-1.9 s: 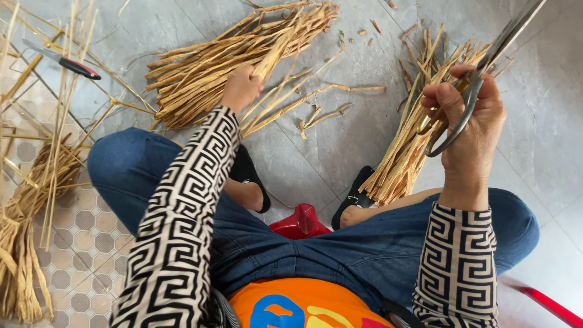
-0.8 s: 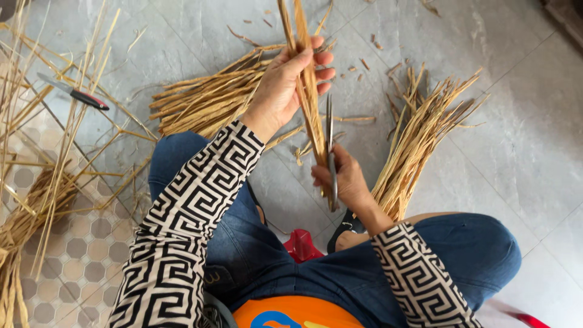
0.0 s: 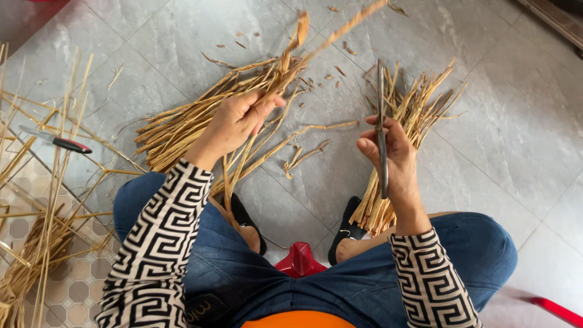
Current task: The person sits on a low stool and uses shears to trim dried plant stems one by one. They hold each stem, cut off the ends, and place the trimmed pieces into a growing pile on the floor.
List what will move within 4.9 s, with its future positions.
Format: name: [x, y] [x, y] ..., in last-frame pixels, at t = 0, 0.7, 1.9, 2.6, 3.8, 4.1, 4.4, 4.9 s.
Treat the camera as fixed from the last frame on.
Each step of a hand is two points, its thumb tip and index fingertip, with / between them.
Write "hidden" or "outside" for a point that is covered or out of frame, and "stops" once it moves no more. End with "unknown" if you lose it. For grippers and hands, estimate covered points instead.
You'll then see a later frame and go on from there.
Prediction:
large metal shears: [382, 129] [384, 131] [351, 138] [364, 142] [478, 140] [452, 122] [440, 117] [395, 122]
small bunch of dried stems: [269, 96] [257, 120] [252, 112] [359, 114] hidden hidden hidden hidden
small bunch of dried stems: [278, 144] [278, 144] [278, 144] [278, 144] [263, 165] [266, 166] [267, 156] [269, 119]
left hand: [272, 105]/[282, 104] [269, 127]/[269, 131] [257, 118]/[255, 125] [289, 84]/[289, 93] [261, 174]/[251, 161] [256, 168]/[252, 166] [264, 164]/[259, 160] [270, 112]/[270, 107]
right hand: [357, 141]/[367, 122] [357, 144]/[369, 129] [330, 155]/[345, 139] [363, 135]/[365, 126] [450, 129]/[469, 113] [425, 130]/[439, 120] [413, 124]/[426, 115] [372, 132]/[380, 118]

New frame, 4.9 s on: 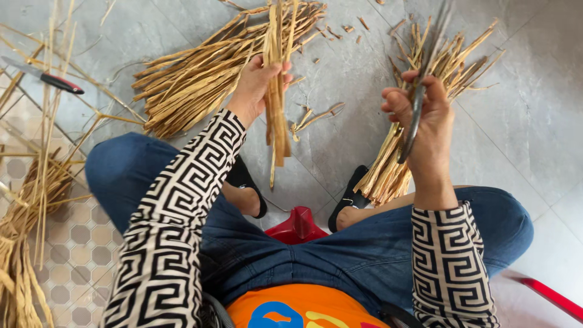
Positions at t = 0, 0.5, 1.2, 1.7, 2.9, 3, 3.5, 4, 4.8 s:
large metal shears: [422, 84] [357, 105] [334, 119] [315, 170] [382, 99] [385, 100] [347, 121] [375, 100] [391, 95]
small bunch of dried stems: [276, 73] [274, 55] [300, 48] [245, 38] [271, 49] [247, 35] [205, 17] [238, 28] [266, 89]
left hand: [278, 64]/[278, 58] [270, 18]/[265, 6] [312, 23]/[308, 11] outside [279, 56]/[288, 58] [264, 36]/[274, 38] outside [249, 21]/[256, 18] [272, 94]/[279, 90]
right hand: [393, 94]/[405, 78] [350, 104]/[337, 99] [312, 135]/[316, 125] [300, 172]/[304, 158] [356, 113]/[364, 102] [357, 110]/[364, 103] [324, 132]/[332, 116] [355, 110]/[356, 106] [371, 102]/[373, 92]

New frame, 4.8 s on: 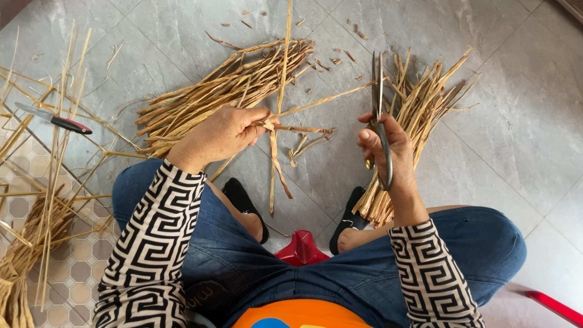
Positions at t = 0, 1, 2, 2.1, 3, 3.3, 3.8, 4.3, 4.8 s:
large metal shears: [379, 123] [298, 168] [427, 139] [430, 147] [451, 98] [444, 94] [441, 91] [437, 99] [412, 112]
small bunch of dried stems: [264, 123] [271, 118] [420, 123] [411, 130] hidden hidden hidden hidden hidden
small bunch of dried stems: hidden hidden hidden hidden [279, 129] [266, 123] [265, 130] [282, 72] [300, 81]
left hand: [270, 127]/[276, 123] [239, 44]/[253, 72] [255, 69]/[249, 56] [242, 76]/[236, 65] [276, 170]/[271, 165] [252, 153]/[247, 149] [256, 150]/[252, 146] [288, 81]/[287, 82] [295, 98]/[297, 95]
right hand: [361, 130]/[363, 121] [281, 191]/[291, 155] [415, 142]/[429, 142] [417, 147]/[433, 148] [419, 105]/[439, 92] [412, 107]/[430, 95] [407, 106]/[426, 91] [403, 120]/[421, 98] [389, 130]/[408, 106]

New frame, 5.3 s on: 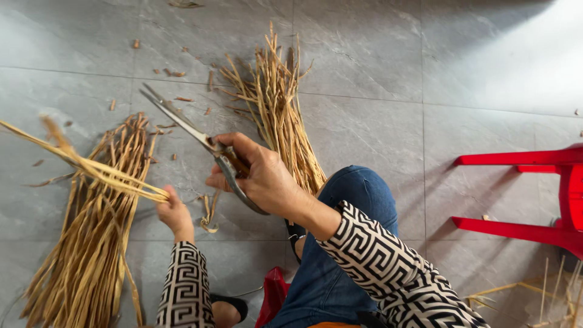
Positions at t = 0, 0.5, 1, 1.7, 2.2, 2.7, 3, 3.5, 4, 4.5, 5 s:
large metal shears: [214, 149] [233, 130] [196, 178] [206, 173] [207, 213] [211, 190] [215, 177] [221, 170] [223, 170] [224, 157] [192, 221]
small bunch of dried stems: [100, 171] [75, 172] [99, 190] [114, 191] [89, 198] [32, 254] [65, 233] [104, 237] [121, 239] [102, 226] [95, 208]
left hand: [164, 184]/[162, 184] [104, 167]/[114, 152] [165, 184]/[182, 175] [130, 191]/[150, 164] [55, 190]/[71, 164] outside/[36, 205] [75, 230]/[102, 216] [123, 230]/[126, 225] [137, 239]/[140, 235] [121, 219]/[125, 222] [47, 215]/[96, 207]
right hand: [210, 183]/[216, 145] [217, 153]/[219, 127] [190, 204]/[188, 178] [203, 200]/[198, 184] [206, 232]/[201, 219] [208, 215]/[206, 188] [207, 206]/[204, 174] [212, 195]/[213, 175] [211, 196]/[214, 171] [211, 184]/[212, 167] [191, 253]/[179, 222]

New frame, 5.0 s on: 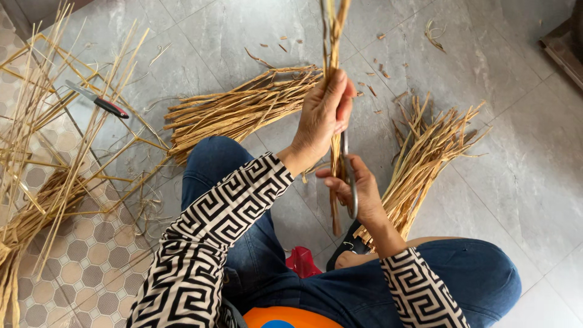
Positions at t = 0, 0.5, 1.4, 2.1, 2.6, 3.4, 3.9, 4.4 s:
large metal shears: [347, 164] [405, 165] [502, 207] [478, 181] [470, 173] [456, 156] [437, 142] [452, 128]
small bunch of dried stems: [334, 100] [418, 125] hidden hidden hidden hidden hidden hidden
small bunch of dried stems: hidden hidden hidden hidden [263, 132] [255, 83] [258, 65] [328, 66]
left hand: [339, 79]/[351, 100] [332, 83]/[331, 74] [252, 112]/[247, 111] [255, 140]/[244, 115] [252, 141]/[251, 135] [249, 91]/[245, 86] [276, 70]/[278, 69] [301, 122]/[294, 133]
right hand: [328, 180]/[334, 157] [392, 164]/[403, 160] [509, 174]/[489, 166] [476, 154]/[465, 157] [465, 145]/[454, 152] [443, 133]/[455, 119] [418, 133]/[432, 122] [428, 138]/[438, 127]

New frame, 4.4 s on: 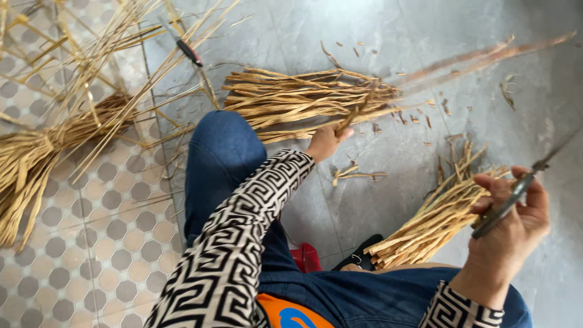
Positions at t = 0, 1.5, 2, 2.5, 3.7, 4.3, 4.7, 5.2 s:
large metal shears: [528, 179] [479, 189] [487, 198] [467, 194] [458, 191] [459, 191] [496, 197] [479, 193]
small bunch of dried stems: [405, 84] [402, 94] [409, 122] [399, 127] [396, 124] [390, 127] [391, 118] [379, 131]
left hand: [358, 127]/[346, 136] [405, 109]/[403, 118] [402, 134]/[402, 133] [395, 136]/[388, 131] [392, 131]/[386, 127] [387, 134]/[380, 129] [383, 127]/[377, 120] [379, 139]/[367, 136]
right hand: [499, 181]/[512, 175] [446, 185]/[463, 177] [457, 190]/[478, 183] [439, 190]/[458, 182] [431, 191]/[447, 184] [432, 189]/[444, 186] [463, 185]/[473, 184] [453, 186]/[460, 184]

